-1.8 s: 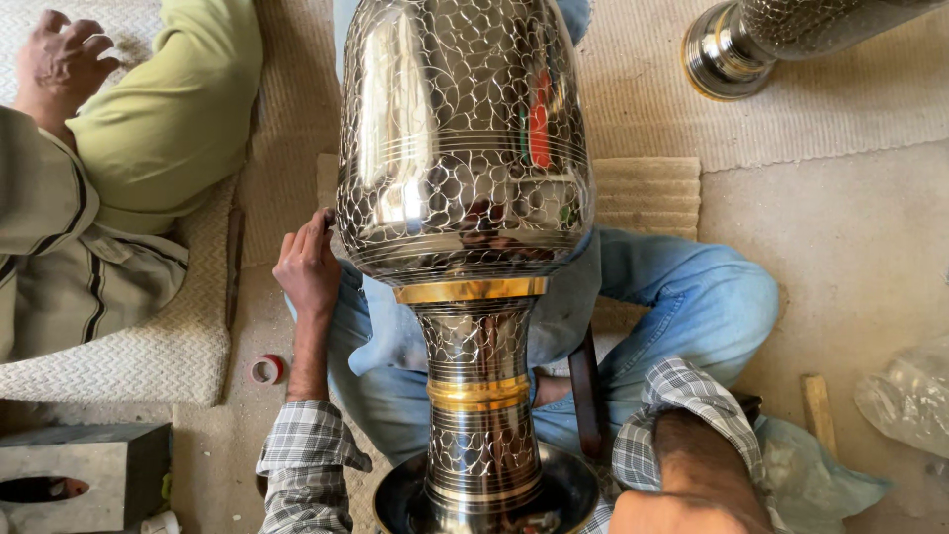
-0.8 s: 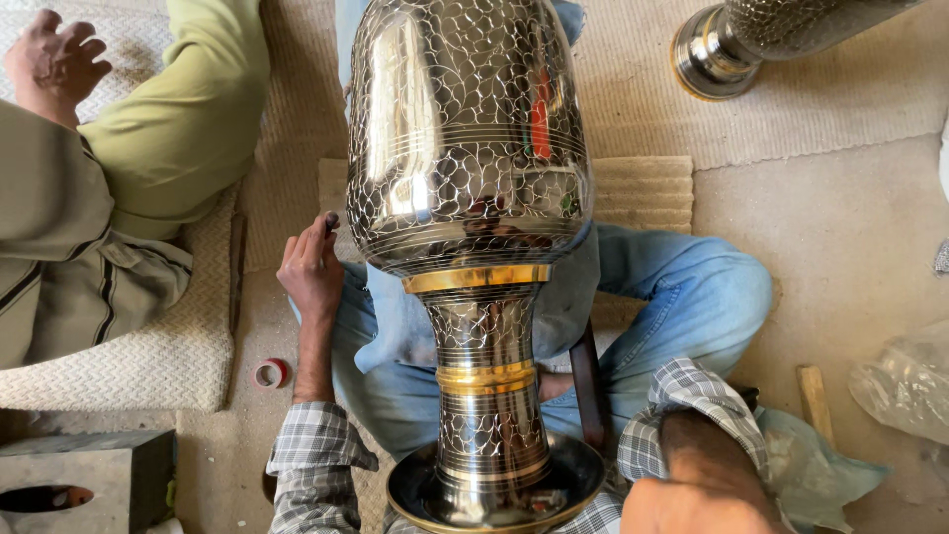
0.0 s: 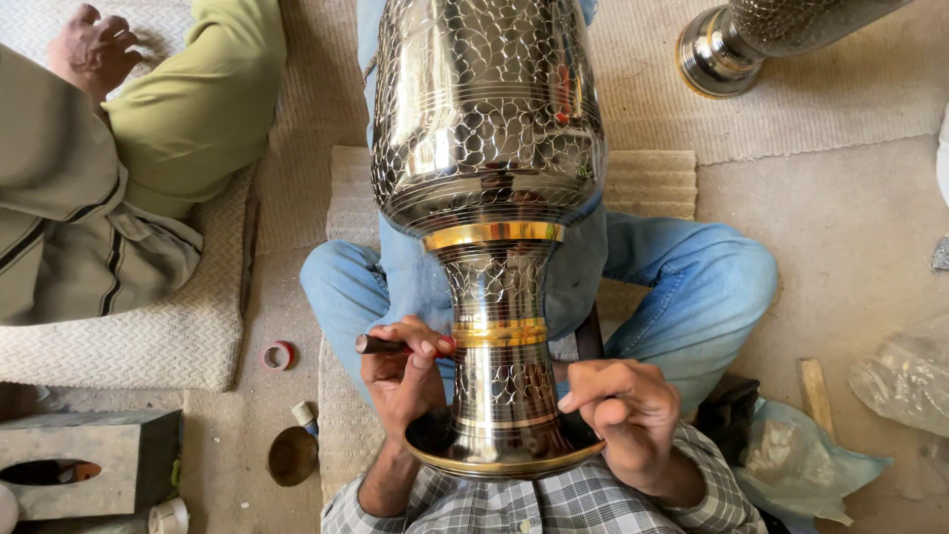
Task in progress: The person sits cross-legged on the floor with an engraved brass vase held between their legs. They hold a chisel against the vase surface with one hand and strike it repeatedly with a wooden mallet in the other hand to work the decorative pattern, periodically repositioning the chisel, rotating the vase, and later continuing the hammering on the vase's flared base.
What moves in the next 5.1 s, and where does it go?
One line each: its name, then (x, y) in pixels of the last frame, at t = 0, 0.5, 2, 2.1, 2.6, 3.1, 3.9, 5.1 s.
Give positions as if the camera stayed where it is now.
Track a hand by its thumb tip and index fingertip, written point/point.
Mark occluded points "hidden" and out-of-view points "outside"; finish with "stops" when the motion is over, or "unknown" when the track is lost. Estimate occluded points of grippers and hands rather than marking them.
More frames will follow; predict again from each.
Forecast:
red and dark steel chisel: (408, 346) (390, 400) (407, 345) (387, 331) (479, 188) (677, 177) (665, 215) (676, 193)
dark wooden mallet stick: (590, 341) (590, 341) (590, 341) (590, 341) (608, 362) (760, 307) (814, 335) (835, 218)
left hand: (429, 353)/(402, 328) (409, 416)/(379, 392) (419, 351)/(404, 327) (403, 338)/(389, 317) (502, 216)/(512, 176) (657, 179)/(737, 147) (641, 230)/(740, 204) (596, 188)/(730, 158)
right hand: (614, 414)/(577, 402) (582, 356)/(568, 394) (642, 327)/(614, 348) (632, 301)/(620, 303) (576, 350)/(606, 287) (648, 354)/(700, 297) (686, 340)/(784, 325) (725, 281)/(846, 239)

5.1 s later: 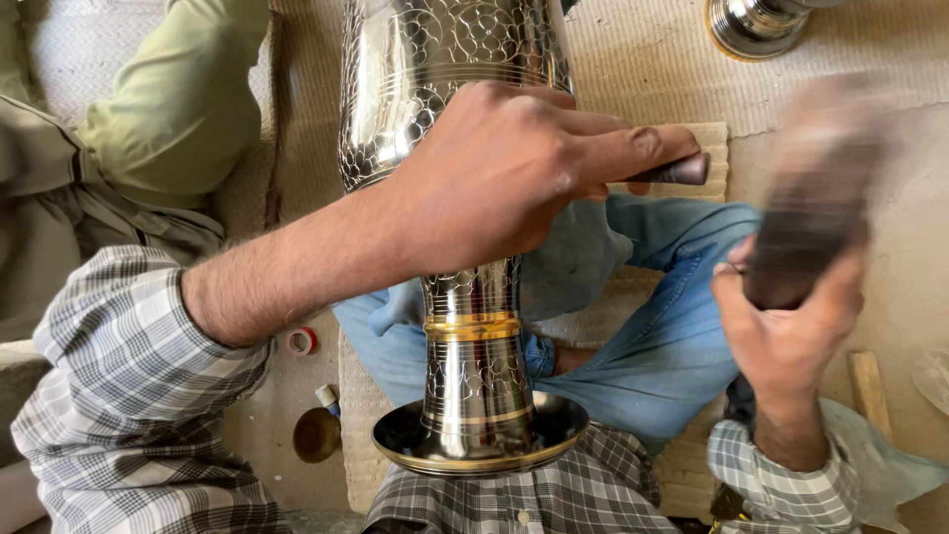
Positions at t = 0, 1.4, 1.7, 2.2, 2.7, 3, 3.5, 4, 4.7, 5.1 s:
red and dark steel chisel: (641, 172) (611, 242) (600, 247) (628, 167) (627, 195) (631, 167) (616, 182) (611, 229) (604, 248) (615, 186)
dark wooden mallet stick: (816, 193) (692, 280) (719, 320) (769, 289) (803, 265) (794, 187) (842, 255) (726, 266) (735, 302) (787, 286)
left hand: (558, 170)/(694, 129) (594, 250)/(658, 242) (581, 256)/(626, 259) (598, 186)/(686, 143) (600, 207)/(699, 169) (579, 175)/(690, 128) (561, 189)/(645, 145) (591, 230)/(671, 217) (596, 236)/(666, 241) (582, 206)/(687, 161)
right hand: (729, 269)/(864, 217) (631, 283)/(754, 277) (636, 286)/(761, 289) (658, 273)/(786, 276) (681, 285)/(824, 272) (705, 265)/(849, 204) (751, 282)/(880, 237) (644, 290)/(766, 277) (642, 284)/(755, 291) (684, 283)/(845, 297)

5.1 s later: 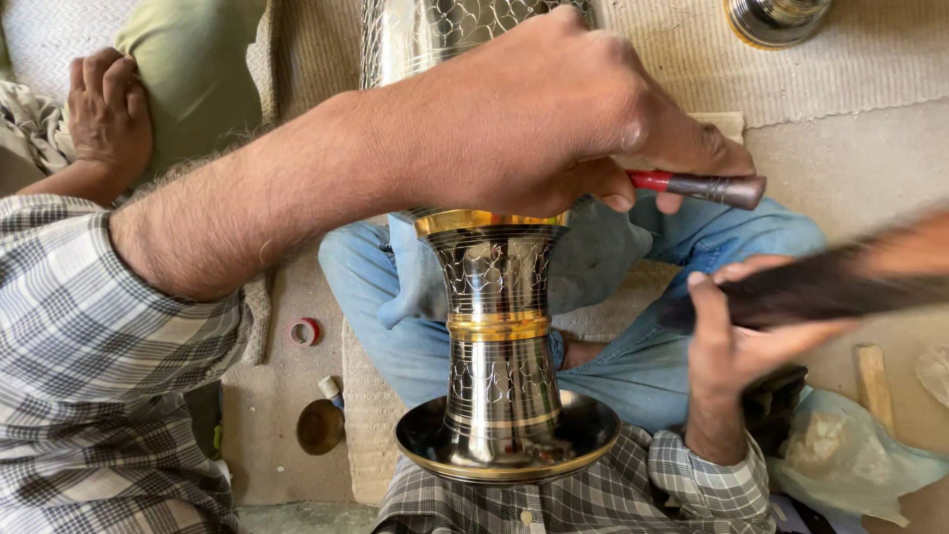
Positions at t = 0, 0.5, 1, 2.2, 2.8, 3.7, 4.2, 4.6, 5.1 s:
red and dark steel chisel: (670, 182) (655, 161) (648, 161) (649, 182) (603, 133) (613, 248) (629, 182) (621, 178) (559, 142)
dark wooden mallet stick: (823, 285) (856, 191) (910, 237) (822, 308) (846, 148) (785, 315) (847, 267) (863, 266) (901, 139)
left hand: (631, 203)/(756, 157) (619, 177)/(736, 130) (570, 173)/(665, 141) (602, 186)/(718, 160) (542, 154)/(614, 93) (596, 239)/(685, 253) (590, 185)/(707, 149) (578, 185)/(682, 151) (516, 160)/(557, 108)
right hand: (708, 279)/(877, 296) (759, 264)/(890, 230) (827, 245)/(935, 200) (713, 293)/(897, 302) (811, 237)/(872, 199) (674, 292)/(772, 288) (718, 296)/(877, 300) (764, 274)/(900, 243) (857, 238)/(882, 215)

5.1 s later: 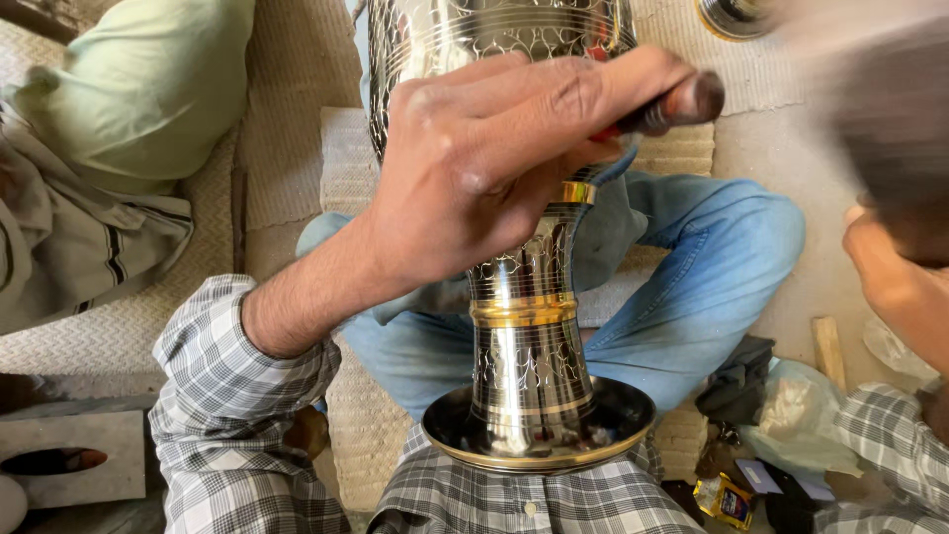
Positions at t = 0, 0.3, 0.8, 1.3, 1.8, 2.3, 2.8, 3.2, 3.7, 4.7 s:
red and dark steel chisel: (645, 119) (673, 179) (649, 238) (671, 171) (632, 109) (654, 181) (631, 240) (641, 129) (628, 139) (611, 233)
dark wooden mallet stick: (890, 126) (831, 198) (826, 310) (847, 288) (886, 119) (907, 237) (850, 314) (870, 276) (915, 224) (809, 262)
left hand: (579, 141)/(668, 80) (575, 161)/(717, 138) (628, 230)/(701, 236) (623, 166)/(753, 131) (562, 142)/(633, 77) (546, 166)/(688, 144) (616, 236)/(704, 236) (591, 170)/(687, 71) (575, 151)/(664, 78) (588, 224)/(682, 216)
right hand: (848, 218)/(873, 196) (788, 252)/(870, 230) (699, 272)/(800, 260) (779, 258)/(901, 259) (861, 205)/(886, 208) (809, 248)/(885, 222) (724, 262)/(781, 260) (775, 264)/(933, 264) (827, 231)/(869, 231) (753, 258)/(831, 243)

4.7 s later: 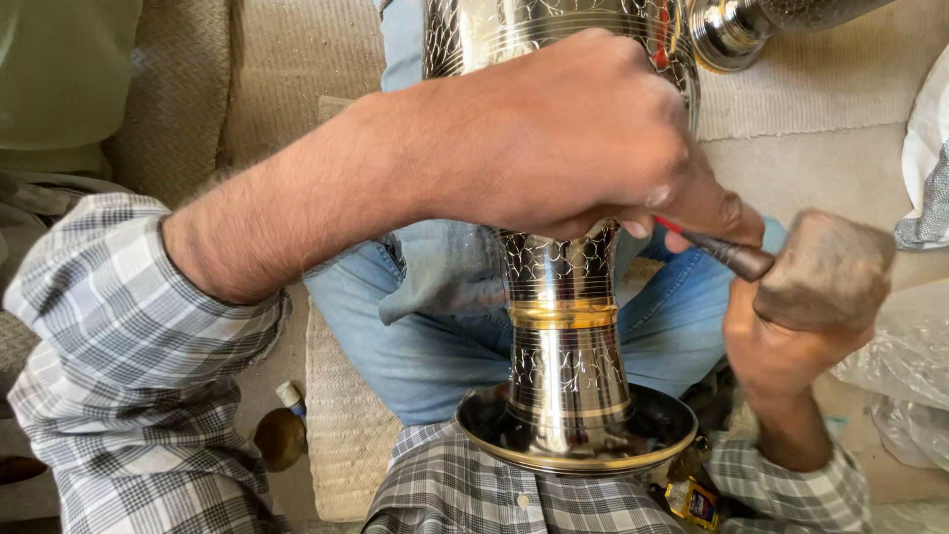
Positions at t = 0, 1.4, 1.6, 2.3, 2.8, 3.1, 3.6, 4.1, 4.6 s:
red and dark steel chisel: (697, 240) (676, 128) (649, 132) (708, 230) (703, 241) (675, 168) (642, 126) (634, 166) (671, 249)
dark wooden mallet stick: (819, 279) (896, 124) (943, 123) (910, 285) (821, 267) (902, 295) outside (850, 150) (894, 319)
left hand: (672, 231)/(777, 228) (611, 163)/(689, 90) (588, 149)/(648, 99) (607, 188)/(746, 197) (644, 191)/(754, 193) (623, 194)/(721, 135) (601, 165)/(654, 96) (579, 177)/(624, 133) (594, 199)/(717, 221)
right hand: (765, 273)/(839, 262) (876, 230)/(878, 243) (880, 223)/(896, 223) (794, 288)/(876, 274) (759, 282)/(870, 260) (816, 277)/(868, 273) (866, 222)/(882, 231) (880, 233)/(895, 231) (812, 273)/(848, 272)

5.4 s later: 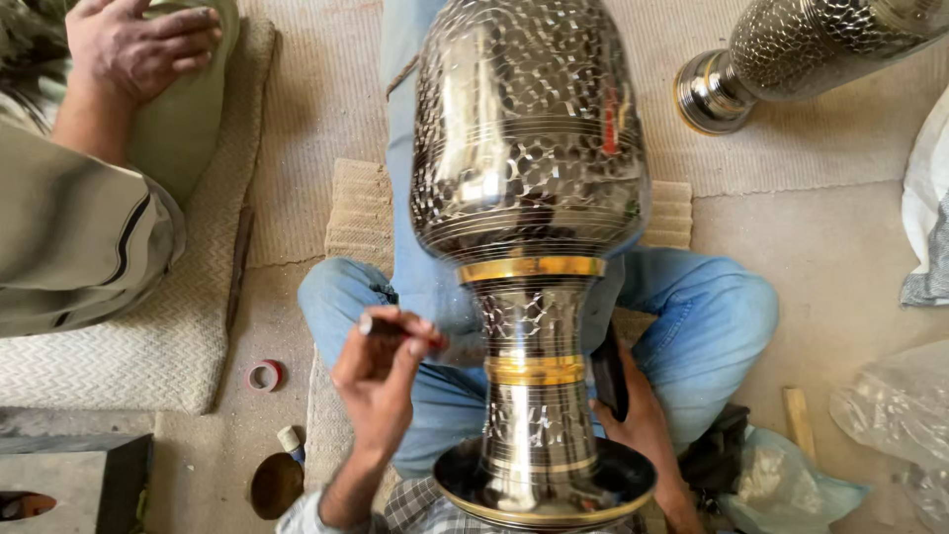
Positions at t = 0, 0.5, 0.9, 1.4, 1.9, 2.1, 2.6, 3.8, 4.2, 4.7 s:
large engraved metal vase with gold bands: (529, 205) (553, 231) (530, 215) (516, 216) (535, 212) stops
red and dark steel chisel: (403, 332) (405, 383) (376, 410) (399, 443) (437, 296) (560, 229) (715, 235) (723, 244) (719, 250) (692, 293)
dark wooden mallet stick: (609, 374) (593, 377) (593, 377) (593, 377) (586, 379) (635, 411) (811, 362) (803, 266) (792, 269) (772, 350)
left hand: (415, 336)/(406, 315) (415, 387)/(384, 355) (394, 426)/(361, 392) (421, 469)/(400, 442) (457, 308)/(453, 288) (561, 255)/(586, 203) (669, 242)/(789, 204) (652, 235)/(786, 211) (653, 243)/(759, 230) (658, 298)/(757, 289)
right hand: (597, 394)/(625, 339) outside/(597, 493) (643, 424)/(590, 444) (595, 383)/(561, 394) (569, 417)/(580, 365) (624, 416)/(637, 356) (696, 403)/(745, 352) (763, 338)/(891, 301) (785, 340)/(916, 303) (659, 350)/(780, 354)

